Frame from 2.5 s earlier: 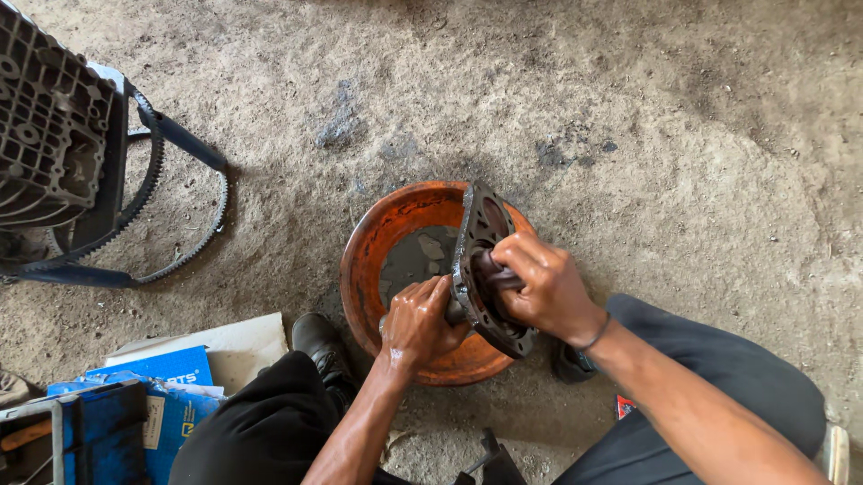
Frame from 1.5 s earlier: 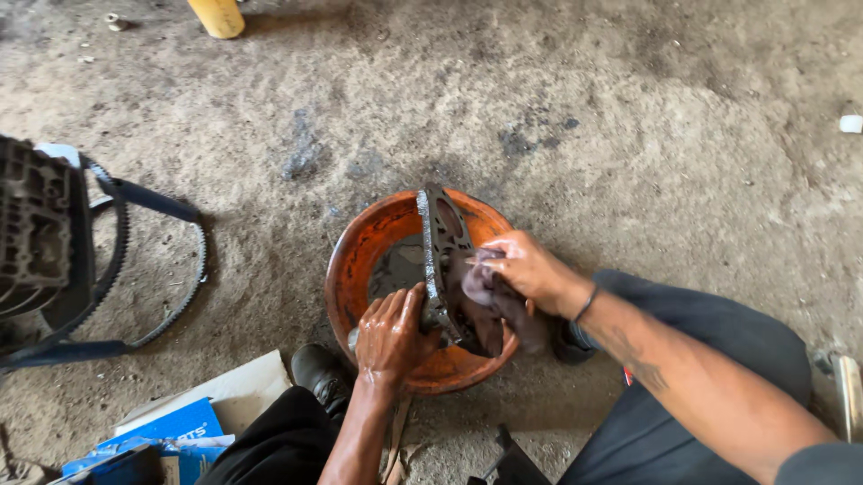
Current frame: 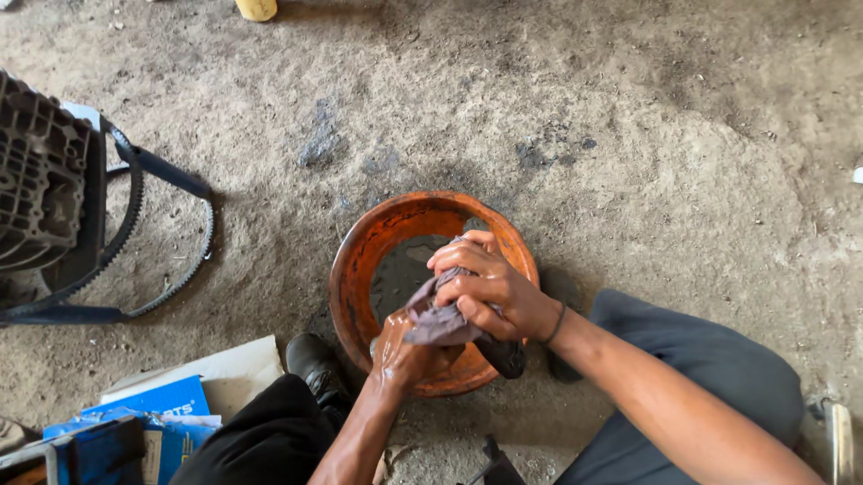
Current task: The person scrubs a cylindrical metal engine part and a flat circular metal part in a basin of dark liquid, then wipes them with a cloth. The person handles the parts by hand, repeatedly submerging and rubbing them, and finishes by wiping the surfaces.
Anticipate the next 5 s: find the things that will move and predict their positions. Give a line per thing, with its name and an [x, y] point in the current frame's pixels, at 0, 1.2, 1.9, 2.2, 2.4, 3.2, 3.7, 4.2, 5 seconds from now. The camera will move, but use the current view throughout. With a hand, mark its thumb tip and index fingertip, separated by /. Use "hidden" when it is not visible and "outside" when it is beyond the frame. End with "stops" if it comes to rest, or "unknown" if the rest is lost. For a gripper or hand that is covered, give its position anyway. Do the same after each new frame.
metal bearing cover plate with tube shaft: [483, 303] [428, 254] [422, 249] [401, 245] [429, 245] [424, 253] [439, 260] [457, 282] [464, 287]
grey-purple wiping cloth: [441, 310] [488, 292] [451, 319] [525, 231] [534, 222] [520, 268] [507, 245] [509, 270] [506, 267]
left hand: [459, 339]/[450, 313] [429, 301]/[411, 278] [435, 298]/[418, 275] [429, 299]/[410, 271] [453, 313]/[440, 282] [428, 294]/[419, 273] [406, 295]/[391, 270] [412, 299]/[413, 279] [420, 301]/[420, 281]
right hand: [463, 302]/[448, 299] [491, 296]/[500, 306] [497, 323]/[482, 313] [545, 249]/[534, 225] [557, 204]/[518, 189] [523, 239]/[502, 239] [518, 257]/[513, 218] [511, 271]/[503, 253] [500, 268]/[501, 262]

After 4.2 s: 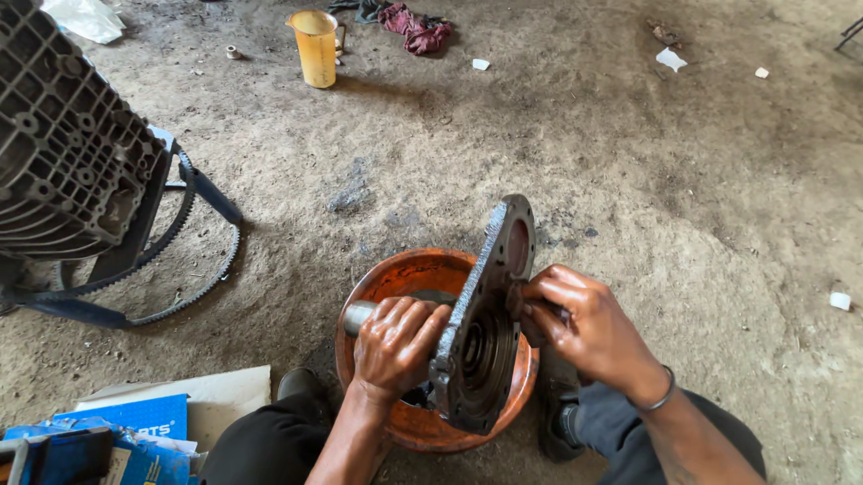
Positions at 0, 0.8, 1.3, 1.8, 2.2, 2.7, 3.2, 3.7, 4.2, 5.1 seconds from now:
metal bearing cover plate with tube shaft: [483, 313] [487, 319] [479, 311] [464, 308] [425, 280] [452, 270] [437, 261] [426, 275] [427, 266] [432, 256]
grey-purple wiping cloth: [529, 309] [523, 309] [528, 313] [572, 288] [510, 285] [523, 226] [477, 240] [479, 215] [498, 196] [465, 273]
left hand: [440, 324]/[445, 305] [446, 328]/[449, 308] [440, 330]/[441, 307] [423, 334]/[415, 309] [423, 328]/[411, 313] [471, 311]/[469, 304] [444, 303]/[445, 303] [438, 303]/[443, 305] [426, 303]/[438, 304] [420, 313]/[443, 309]
right hand: [530, 310]/[525, 293] [518, 309]/[519, 305] [512, 296]/[522, 299] [563, 270]/[554, 251] [527, 322]/[514, 302] [506, 276]/[509, 241] [489, 275]/[475, 262] [474, 256]/[465, 233] [494, 245]/[496, 221] [455, 315]/[463, 287]

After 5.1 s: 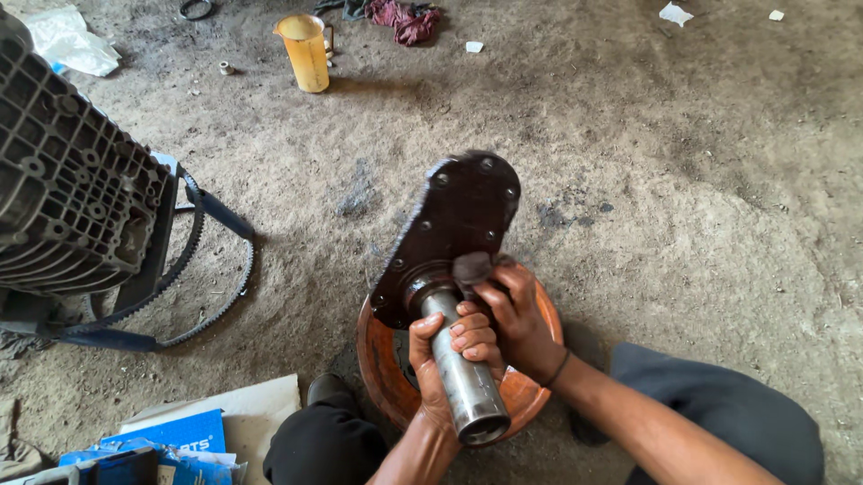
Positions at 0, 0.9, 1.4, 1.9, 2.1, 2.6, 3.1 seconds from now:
metal bearing cover plate with tube shaft: [442, 256] [444, 239] [438, 269] [409, 254] [419, 242] [497, 260] [530, 268]
grey-purple wiping cloth: [477, 271] [521, 287] [510, 270] [526, 245] [461, 284] [463, 307] hidden
left hand: [434, 314]/[456, 309] [443, 305]/[476, 303] [491, 308]/[496, 307] [482, 312]/[489, 313] [499, 316]/[508, 320] [513, 323]/[505, 314] [451, 309]/[451, 292]
right hand: [469, 314]/[476, 285] [510, 295]/[509, 269] [506, 281]/[518, 264] [538, 279]/[538, 262] [506, 288]/[492, 292] [464, 291]/[465, 273] [528, 247]/[535, 240]

